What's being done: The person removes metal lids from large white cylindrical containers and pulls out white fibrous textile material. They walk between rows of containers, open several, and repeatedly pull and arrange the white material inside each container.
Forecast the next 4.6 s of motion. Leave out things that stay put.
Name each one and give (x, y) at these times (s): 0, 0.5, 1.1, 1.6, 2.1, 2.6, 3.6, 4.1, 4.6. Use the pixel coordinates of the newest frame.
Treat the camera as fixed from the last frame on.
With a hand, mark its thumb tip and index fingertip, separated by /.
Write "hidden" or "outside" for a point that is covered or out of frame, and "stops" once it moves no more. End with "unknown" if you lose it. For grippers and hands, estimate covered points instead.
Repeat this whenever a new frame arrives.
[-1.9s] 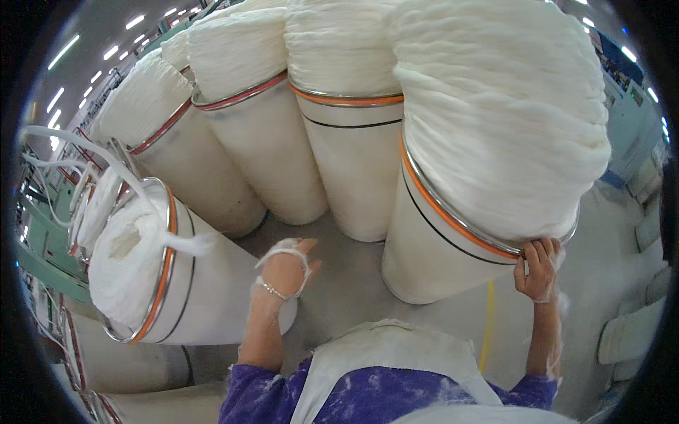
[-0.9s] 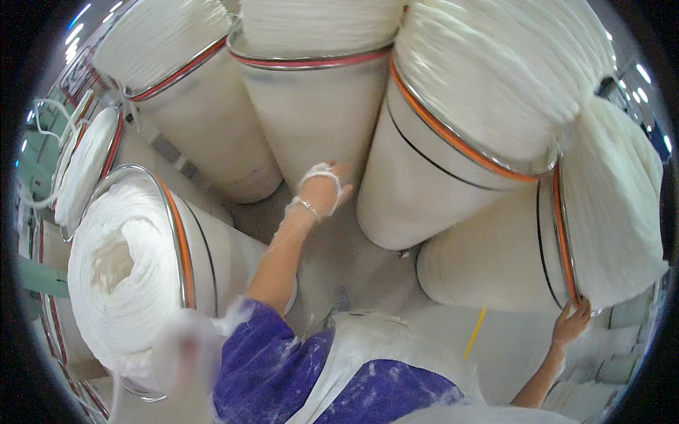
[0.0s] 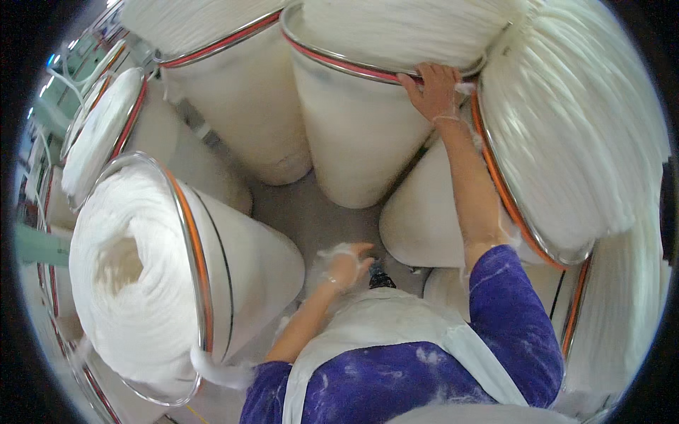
full white sliver can with orange rim band: (515, 175) (515, 175) (514, 168) (523, 178) (521, 182) (515, 168) (524, 196) (531, 208) (531, 208)
full white sliver can with red rim band: (371, 83) (388, 72) (363, 83) (379, 90) (397, 90) (402, 88) (347, 132) (348, 118) (348, 118)
long white fiber strand: hidden hidden hidden (434, 119) (434, 119) (434, 119) (434, 119) (434, 119) (425, 107)
left hand: (370, 261)/(368, 247) (407, 98)/(408, 90) (441, 90)/(438, 79) (383, 84)/(363, 84) (372, 87)/(355, 68) (419, 94)/(382, 84) (425, 128)/(396, 119) (351, 262)/(338, 251) (339, 303)/(349, 292)
right hand: (402, 80)/(420, 66) (455, 162)/(456, 143) (503, 187)/(516, 199) (521, 206)/(534, 215) (529, 223)/(541, 230) (531, 211)/(538, 221) (531, 212)/(536, 204) (443, 119)/(469, 94) outside

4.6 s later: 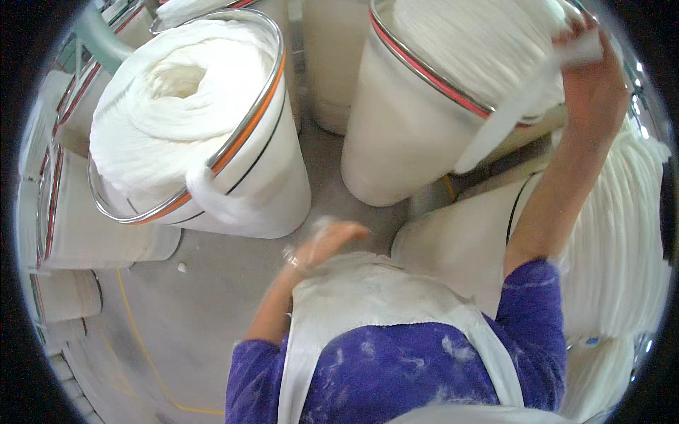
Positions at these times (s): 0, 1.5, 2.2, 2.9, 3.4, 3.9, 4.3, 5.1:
long white fiber strand: (525, 98) (435, 154) (428, 141) (384, 177) (407, 191) (501, 159) (509, 168) (528, 164)
short white fiber strand end: (214, 198) (221, 204) (245, 189) (241, 198) (273, 204) (317, 210) (314, 232) (339, 235)
thin wooden stick: hidden hidden hidden hidden (321, 210) (339, 171) (286, 198) (276, 220)
left hand: (354, 233)/(362, 234) (218, 212)/(222, 193) (251, 187)/(263, 167) (254, 187)/(267, 164) (299, 208)/(308, 181) (352, 224)/(354, 203) (344, 228)/(351, 214) (344, 218)/(340, 182)
right hand: (594, 35)/(576, 11) (356, 177)/(346, 172) (315, 166)/(301, 163) unknown

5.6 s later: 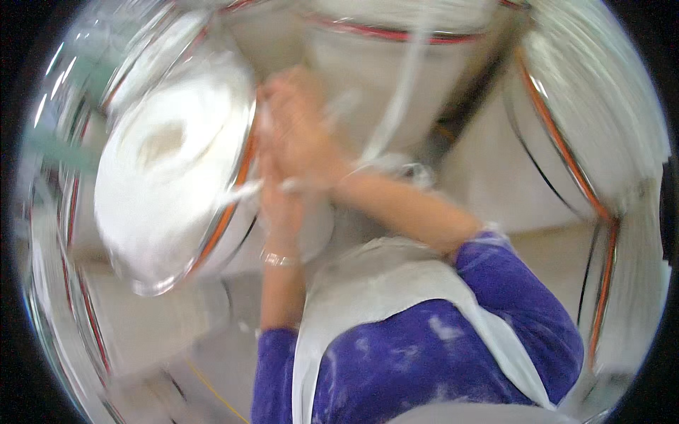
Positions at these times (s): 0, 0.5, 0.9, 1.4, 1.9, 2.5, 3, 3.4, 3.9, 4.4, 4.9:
full white sliver can with orange rim band: (607, 291) (607, 291) (607, 291) (607, 291) (616, 289) (607, 283) (627, 234) (625, 213) (625, 195) (625, 195) hidden
long white fiber strand: (401, 98) (381, 112) stops
thin wooden stick: (249, 154) (292, 120) (315, 98) (503, 292) (543, 354) hidden hidden hidden hidden hidden hidden
left hand: (264, 155)/(275, 129) (224, 185)/(262, 136) (252, 226)/(273, 201) (518, 246)/(519, 213) unknown
right hand: (265, 126)/(268, 93) (229, 143)/(245, 122) (274, 140)/(295, 93) (512, 292)/(511, 285) (565, 360)/(566, 353) (577, 336)/(574, 331) (606, 283)/(603, 282) (551, 301)/(548, 301) (525, 365)/(523, 366) (543, 266)/(541, 266) (485, 264)/(483, 257)

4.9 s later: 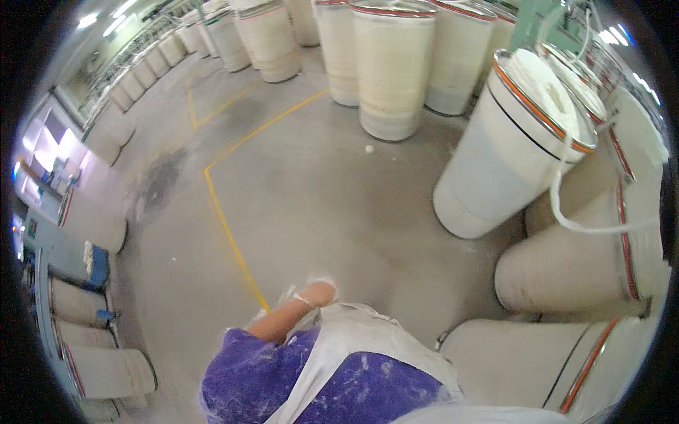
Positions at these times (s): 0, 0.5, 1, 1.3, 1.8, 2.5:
left hand: (333, 299)/(328, 293) (297, 278)/(292, 277) (253, 194)/(255, 203) (216, 198)/(214, 204) (213, 188)/(211, 194) (196, 127)/(195, 132)
right hand: (435, 363)/(440, 362) (414, 265)/(416, 264) (369, 215)/(374, 214) (346, 170)/(350, 170) (277, 108)/(283, 110) (247, 80)/(249, 82)

